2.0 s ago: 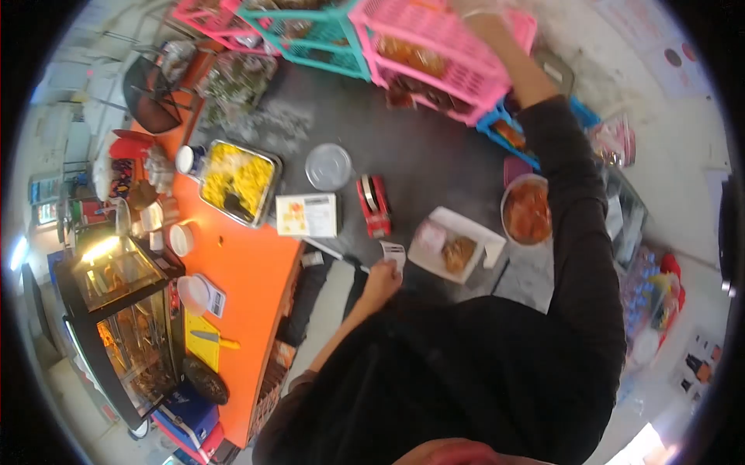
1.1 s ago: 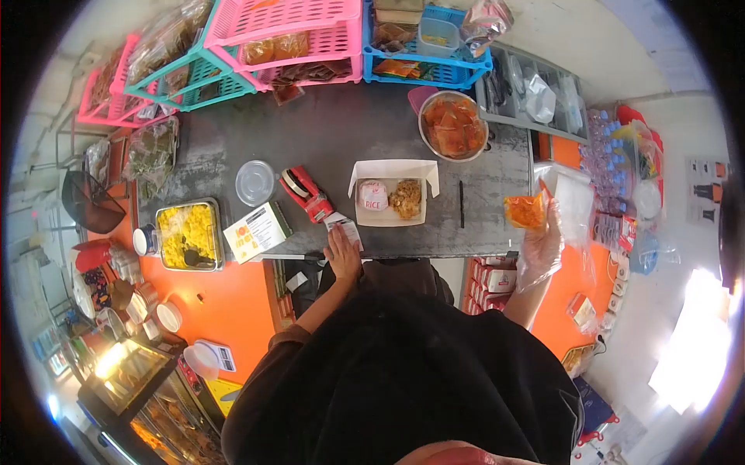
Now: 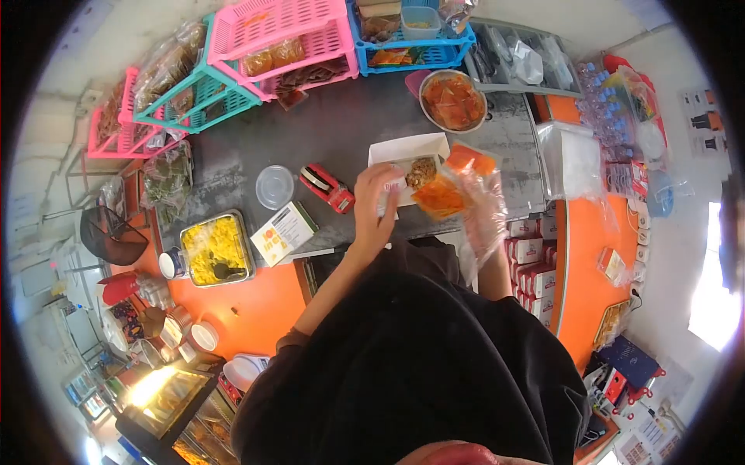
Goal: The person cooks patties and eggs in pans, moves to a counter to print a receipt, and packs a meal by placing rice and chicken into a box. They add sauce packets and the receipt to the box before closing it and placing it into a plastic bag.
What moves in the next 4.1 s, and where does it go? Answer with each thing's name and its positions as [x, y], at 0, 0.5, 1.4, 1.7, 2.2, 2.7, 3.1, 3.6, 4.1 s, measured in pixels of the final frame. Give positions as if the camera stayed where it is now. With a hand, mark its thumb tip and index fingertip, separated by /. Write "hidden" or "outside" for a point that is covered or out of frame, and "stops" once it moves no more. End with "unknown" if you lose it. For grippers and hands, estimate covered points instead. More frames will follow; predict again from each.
orange sauce packet: [439, 198] [402, 185] [380, 181] [378, 205] [374, 205] [345, 181] [292, 145] [348, 155] hidden
red sauce packet: [470, 160] [453, 171] [414, 195] [415, 205] [424, 208] [440, 190] [421, 181] [405, 193] [405, 193]
white paper receipt: [373, 214] [390, 241] stops
left hand: [396, 191]/[397, 172] [418, 174]/[421, 168] [385, 160]/[385, 162] [387, 206]/[388, 196] [386, 196]/[386, 189] [350, 174]/[352, 165] [283, 152]/[279, 146] [327, 158]/[324, 154] [302, 258]/[296, 258]
right hand: [472, 177]/[480, 162] [468, 149]/[489, 125] [415, 174]/[412, 172] [408, 190]/[402, 184] [412, 190]/[406, 191] [443, 172]/[442, 165] [423, 173]/[423, 169] [358, 153]/[360, 133] outside

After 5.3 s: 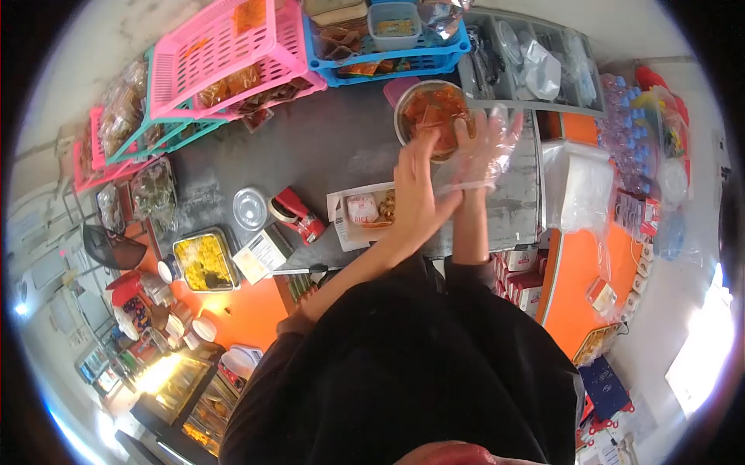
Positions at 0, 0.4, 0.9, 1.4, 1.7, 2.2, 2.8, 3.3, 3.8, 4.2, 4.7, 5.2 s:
bunch of red sauce packets: [434, 117] [434, 117] [434, 117] [442, 119] [440, 124] [435, 124] [434, 125] [432, 104] [430, 83] [434, 79] [441, 80] [454, 107]
left hand: [459, 176]/[442, 135] [359, 138]/[332, 118] [380, 161]/[370, 151] [433, 131]/[433, 91] [428, 128]/[416, 101] [448, 125]/[421, 111] [437, 134]/[426, 126] [429, 112]/[425, 93] [424, 92]/[420, 72] [432, 88]/[421, 69] [435, 92]/[431, 70] [448, 110]/[453, 90]
right hand: [499, 122]/[518, 114] [337, 190]/[358, 138] [414, 52]/[415, 50] [472, 124]/[472, 114] [465, 135]/[466, 131] [456, 144]/[453, 140] [473, 134]/[469, 129] [454, 145]/[457, 130] [445, 128]/[443, 120] [436, 119]/[441, 116] [422, 130]/[429, 103] [459, 117]/[465, 108]

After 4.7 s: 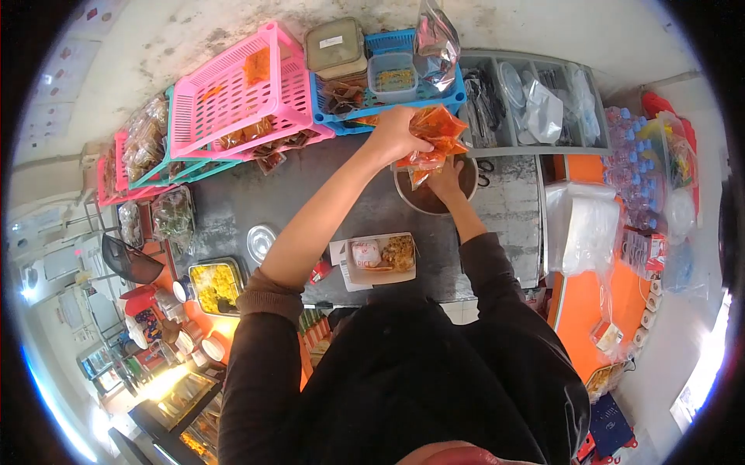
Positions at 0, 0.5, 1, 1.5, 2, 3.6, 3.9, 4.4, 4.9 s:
white paper receipt: [348, 270] [348, 270] [348, 270] [348, 270] [348, 270] [348, 270] [348, 270] [363, 292] [476, 240]
bunch of red sauce packets: [433, 137] [450, 161] [437, 172] [457, 180] [207, 130] [184, 156] [184, 156] hidden hidden
black pen: [459, 250] [459, 250] [459, 250] [459, 250] [459, 250] [459, 250] [459, 250] [466, 264] [527, 273]
left hand: [426, 150]/[425, 127] [440, 167]/[445, 147] [431, 185]/[435, 161] [448, 185]/[452, 165] [244, 143]/[215, 105] [296, 341]/[294, 339] [339, 324]/[329, 312] [354, 299]/[351, 298] [468, 253]/[463, 247]
right hand: [425, 179]/[432, 152] [457, 168]/[463, 159] [441, 183]/[449, 168] [459, 190]/[471, 168] [245, 134]/[227, 89] [426, 375]/[425, 373] [441, 316]/[447, 310] [461, 259]/[463, 241] [549, 273]/[532, 273]

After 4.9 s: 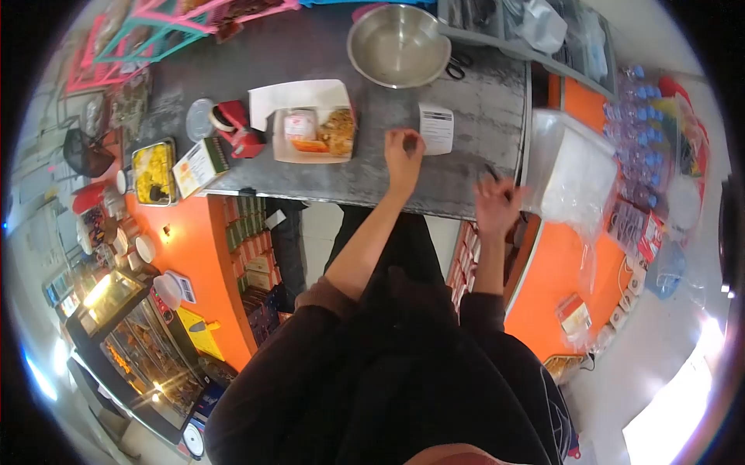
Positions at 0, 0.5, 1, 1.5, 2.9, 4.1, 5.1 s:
red and white meal box: [314, 130] [314, 130] [314, 130] [314, 130] [314, 158] [320, 148] [320, 132]
black pen: [498, 183] [453, 166] [445, 166] [455, 167] [422, 160] stops
left hand: [424, 145]/[418, 134] [419, 155]/[416, 132] [421, 160]/[415, 131] [422, 161]/[414, 130] [289, 192]/[303, 145] [305, 168]/[306, 147] [321, 154]/[306, 128]
right hand: [528, 189]/[504, 182] [443, 140]/[442, 142] [434, 142]/[435, 146] [448, 142]/[448, 142] [323, 196]/[310, 141] [243, 155]/[249, 155] [351, 167]/[360, 174]

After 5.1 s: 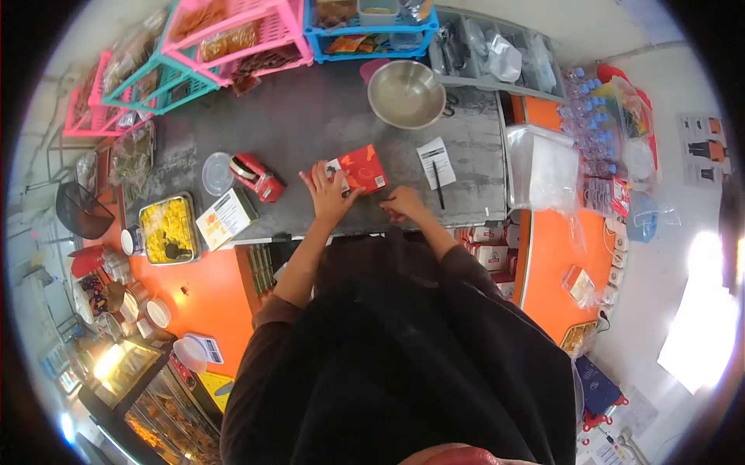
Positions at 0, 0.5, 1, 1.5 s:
white paper receipt: [436, 163] [438, 148] [292, 252] [239, 269]
left hand: [362, 190]/[347, 168] [409, 267]/[407, 253] [290, 252]/[254, 250] [234, 271]/[217, 261]
right hand: [381, 199]/[388, 204] [439, 138]/[445, 137] [278, 198]/[282, 187] [285, 197]/[285, 195]

